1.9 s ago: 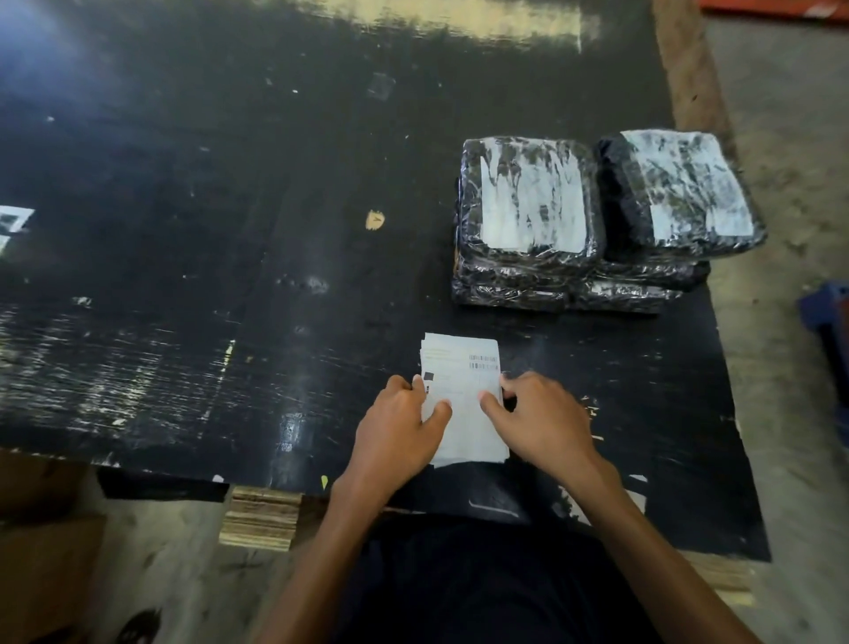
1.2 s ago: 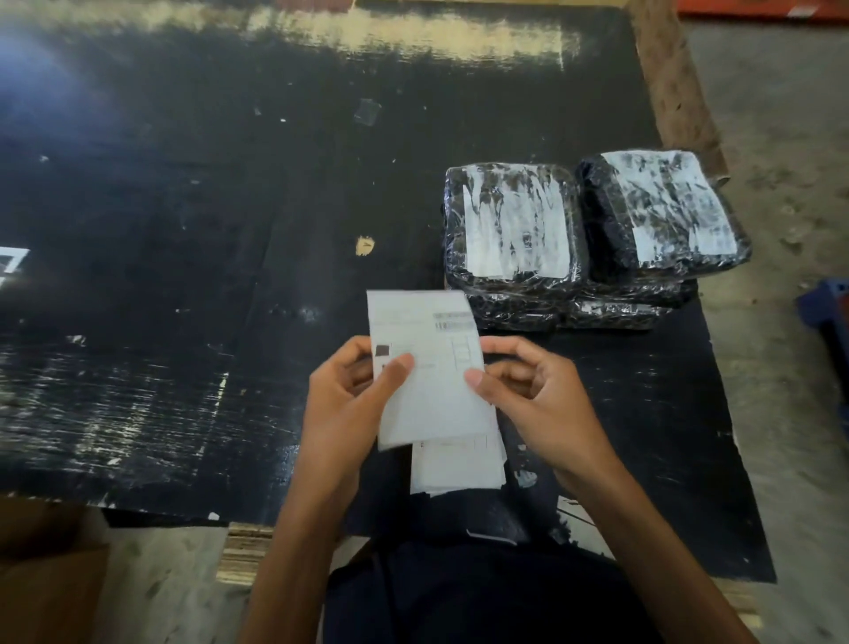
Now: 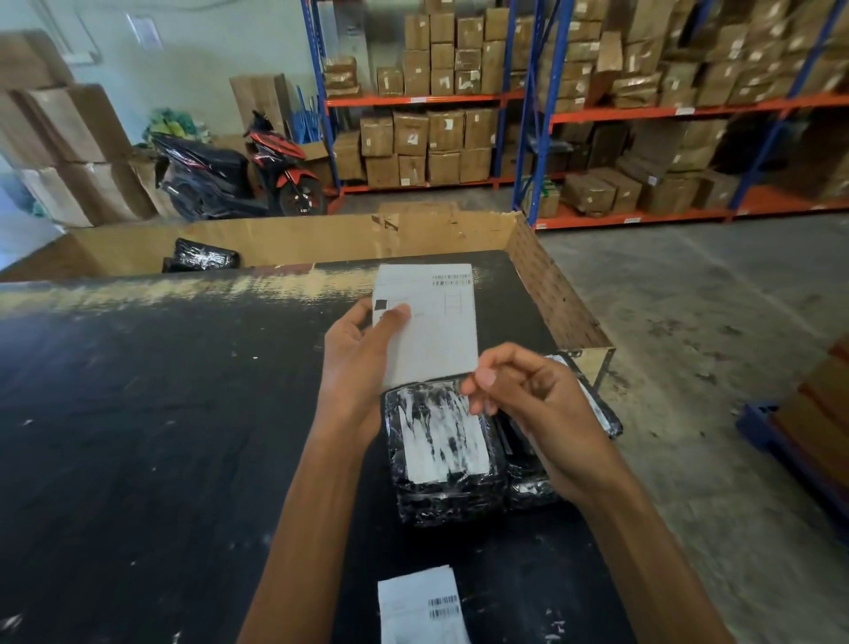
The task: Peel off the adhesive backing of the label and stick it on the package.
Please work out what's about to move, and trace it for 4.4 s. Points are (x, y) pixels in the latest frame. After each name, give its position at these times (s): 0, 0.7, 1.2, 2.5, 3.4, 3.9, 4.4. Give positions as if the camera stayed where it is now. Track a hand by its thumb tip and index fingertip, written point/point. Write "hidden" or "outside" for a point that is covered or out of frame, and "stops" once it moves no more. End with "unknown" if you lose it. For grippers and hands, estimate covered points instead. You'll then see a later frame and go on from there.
white shipping label: (426, 323) (483, 322) (484, 392) (478, 366) (484, 416) (507, 385) (477, 375)
curled white backing paper: hidden hidden hidden (629, 567) (535, 627) (523, 618) (523, 618)
left hand: (407, 309)/(402, 297) (456, 342)/(441, 341) (460, 348)/(482, 356) (436, 337)/(446, 351) (435, 388)/(443, 410) (482, 405)/(492, 413) (429, 379)/(424, 364)
right hand: (479, 378)/(476, 381) (468, 343)/(462, 351) (473, 351)/(474, 359) (622, 505)/(615, 512) (539, 574)/(535, 554) (519, 354)/(507, 385) (486, 353)/(478, 346)

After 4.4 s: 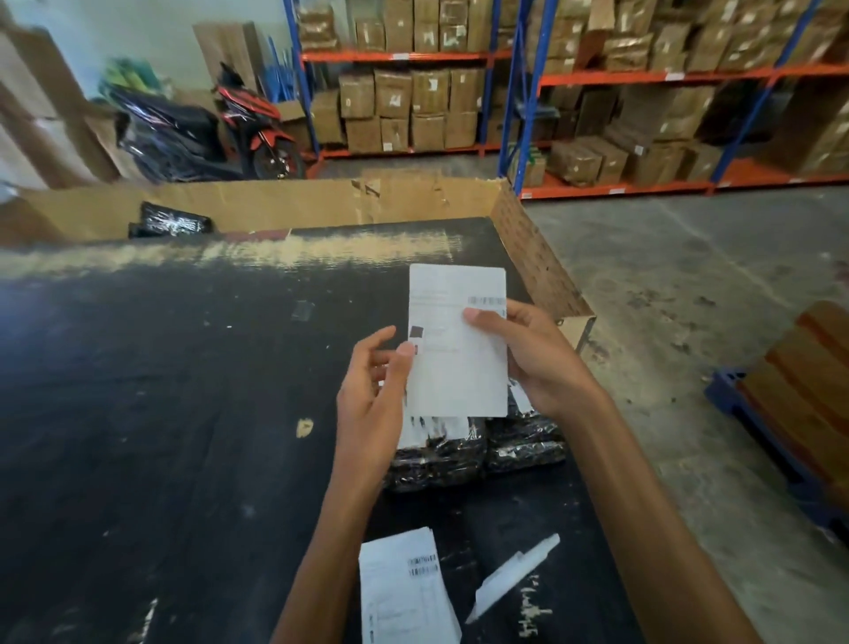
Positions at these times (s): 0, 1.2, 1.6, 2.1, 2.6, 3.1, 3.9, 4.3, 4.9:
white shipping label: (456, 340) (423, 395) (416, 395) (420, 399) (315, 370) (307, 449) (299, 451) stops
white shipping label: (405, 594) (405, 594) (405, 594) (405, 594) (405, 594) (405, 594) (402, 617) (397, 622) (394, 596)
black plastic-wrapped package: (435, 425) (435, 425) (435, 425) (417, 404) (310, 378) (308, 454) (297, 457) stops
left hand: (406, 344)/(401, 329) (386, 376)/(371, 365) (401, 386)/(387, 351) (395, 392)/(376, 375) (271, 358)/(271, 338) (276, 438)/(260, 428) (380, 587)/(363, 579) (369, 608)/(351, 619) (366, 595)/outside
right hand: (466, 317)/(457, 310) (437, 362)/(450, 334) (426, 378)/(431, 344) (444, 378)/(468, 352) (336, 359)/(369, 322) (325, 442)/(339, 407) (446, 578)/(457, 584) (411, 594)/(436, 587) (411, 566)/(423, 576)

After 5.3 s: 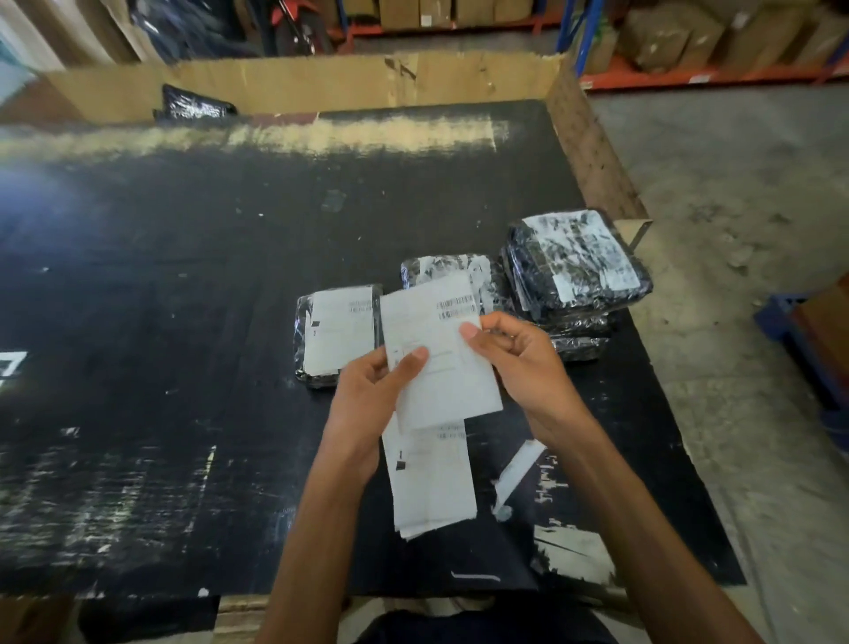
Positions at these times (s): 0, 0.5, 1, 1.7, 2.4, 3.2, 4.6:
white shipping label: (439, 351) (455, 169) (461, 127) (495, 143) (532, 173) (492, 235) (455, 205)
translucent backing sheet: hidden hidden hidden hidden hidden (506, 225) (512, 376)
left hand: (422, 353)/(425, 343) (437, 166)/(435, 156) (443, 128)/(437, 120) (483, 156)/(498, 165) (501, 157)/(503, 157) (439, 189)/(448, 202) (378, 187)/(386, 191)
right hand: (467, 331)/(463, 342) (515, 223)/(512, 220) (499, 194)/(492, 193) (508, 153)/(508, 153) (515, 154)/(517, 162) (513, 226)/(522, 230) (545, 425)/(548, 418)

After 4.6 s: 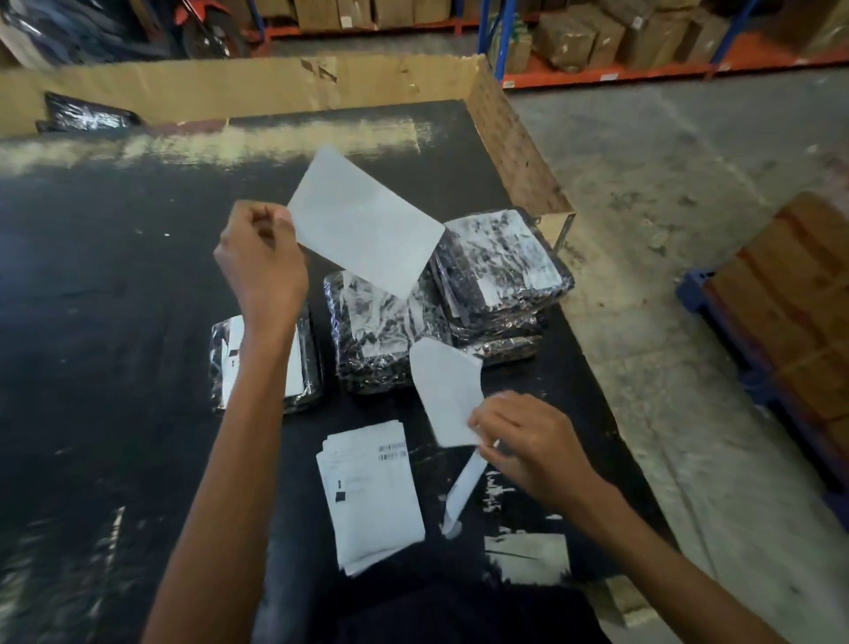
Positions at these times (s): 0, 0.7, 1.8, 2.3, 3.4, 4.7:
white shipping label: (362, 220) (396, 249) (483, 202) (510, 225) (501, 254) (188, 241)
translucent backing sheet: (447, 390) (442, 440) stops
black plastic-wrapped package: (499, 266) (499, 266) (499, 266) (499, 266) (499, 266) (189, 248)
left hand: (273, 207)/(284, 211) (306, 226)/(319, 233) (449, 189)/(442, 188) (478, 222)/(453, 212) (487, 243)/(461, 213) (141, 238)/(125, 200)
right hand: (482, 439)/(484, 432) (462, 328)/(444, 352) (492, 173)/(477, 172) (515, 206)/(525, 188) (505, 237)/(489, 210) (224, 205)/(262, 160)

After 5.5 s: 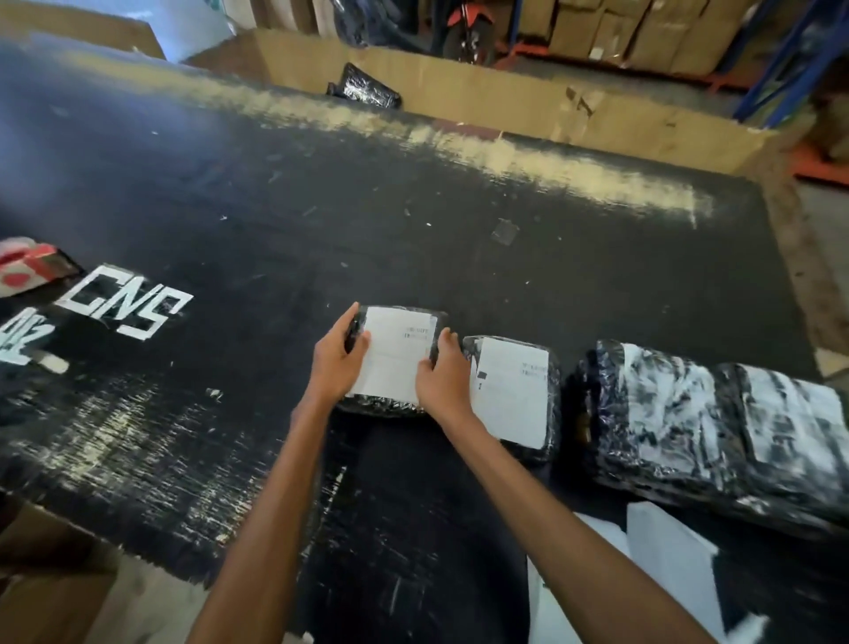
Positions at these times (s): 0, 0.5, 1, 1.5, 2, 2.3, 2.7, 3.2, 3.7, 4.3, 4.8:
white shipping label: (564, 595) (564, 595) (586, 599) (603, 578) (690, 459) (736, 387) (774, 363) (815, 422) outside (805, 454) (728, 321)
curled white backing paper: hidden hidden hidden hidden hidden hidden hidden hidden hidden (802, 423) outside
left hand: (364, 335)/(354, 308) (541, 493)/(544, 498) (550, 556)/(539, 561) (564, 558)/(544, 533) (677, 449)/(672, 426) (718, 370)/(707, 350) (748, 351)/(730, 332) (789, 394)/(620, 329) outside (747, 365)/(768, 384) (657, 284)/(674, 307)
right hand: (431, 356)/(451, 326) (647, 516)/(641, 515) (616, 573)/(632, 584) (637, 554)/(643, 562) (757, 464)/(726, 461) (818, 477)/(780, 457) (774, 472)/(759, 462) outside outside outside outside

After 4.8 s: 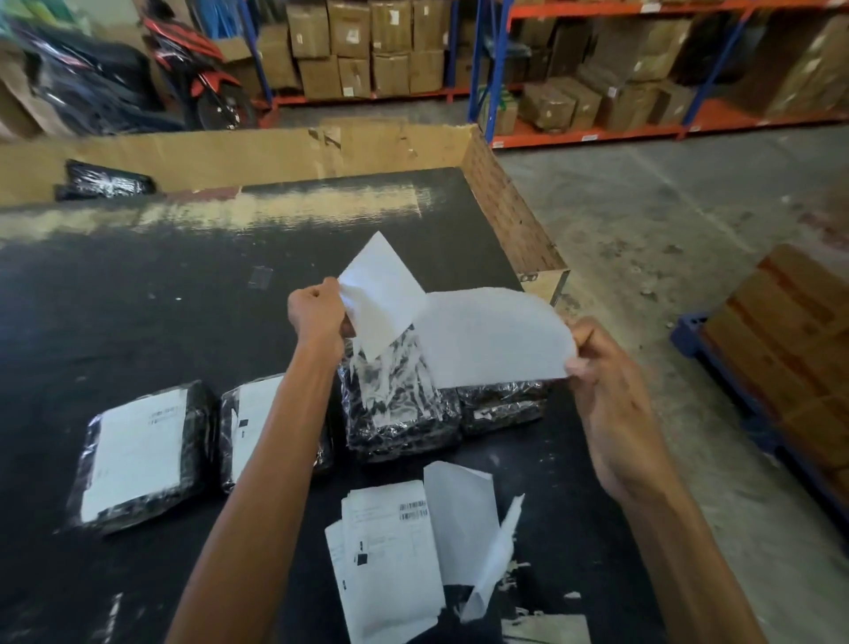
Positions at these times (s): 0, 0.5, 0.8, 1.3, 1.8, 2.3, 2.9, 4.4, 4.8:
white shipping label: (381, 292) (386, 325) (408, 376) (474, 378) (438, 341) (408, 369) (396, 371) (385, 384) (386, 380)
curled white backing paper: (494, 339) (496, 447) (480, 539) (448, 542) stops
black plastic-wrapped package: (395, 385) (395, 385) (395, 385) (395, 385) (395, 385) (395, 385) (395, 385) (351, 369) (341, 370)
left hand: (328, 284)/(336, 299) (334, 298)/(348, 297) (353, 336)/(365, 337) (423, 392)/(435, 395) (383, 385)/(374, 352) (374, 365)/(372, 374) (366, 370)/(341, 352) (355, 380)/(336, 357) (354, 376)/(329, 350)
right hand: (563, 366)/(564, 374) (503, 441)/(529, 444) (468, 531)/(489, 508) (491, 325)/(440, 376) (441, 310)/(428, 314) (417, 341)/(405, 338) (400, 352)/(416, 326) (401, 363)/(424, 328) (409, 357)/(421, 313)

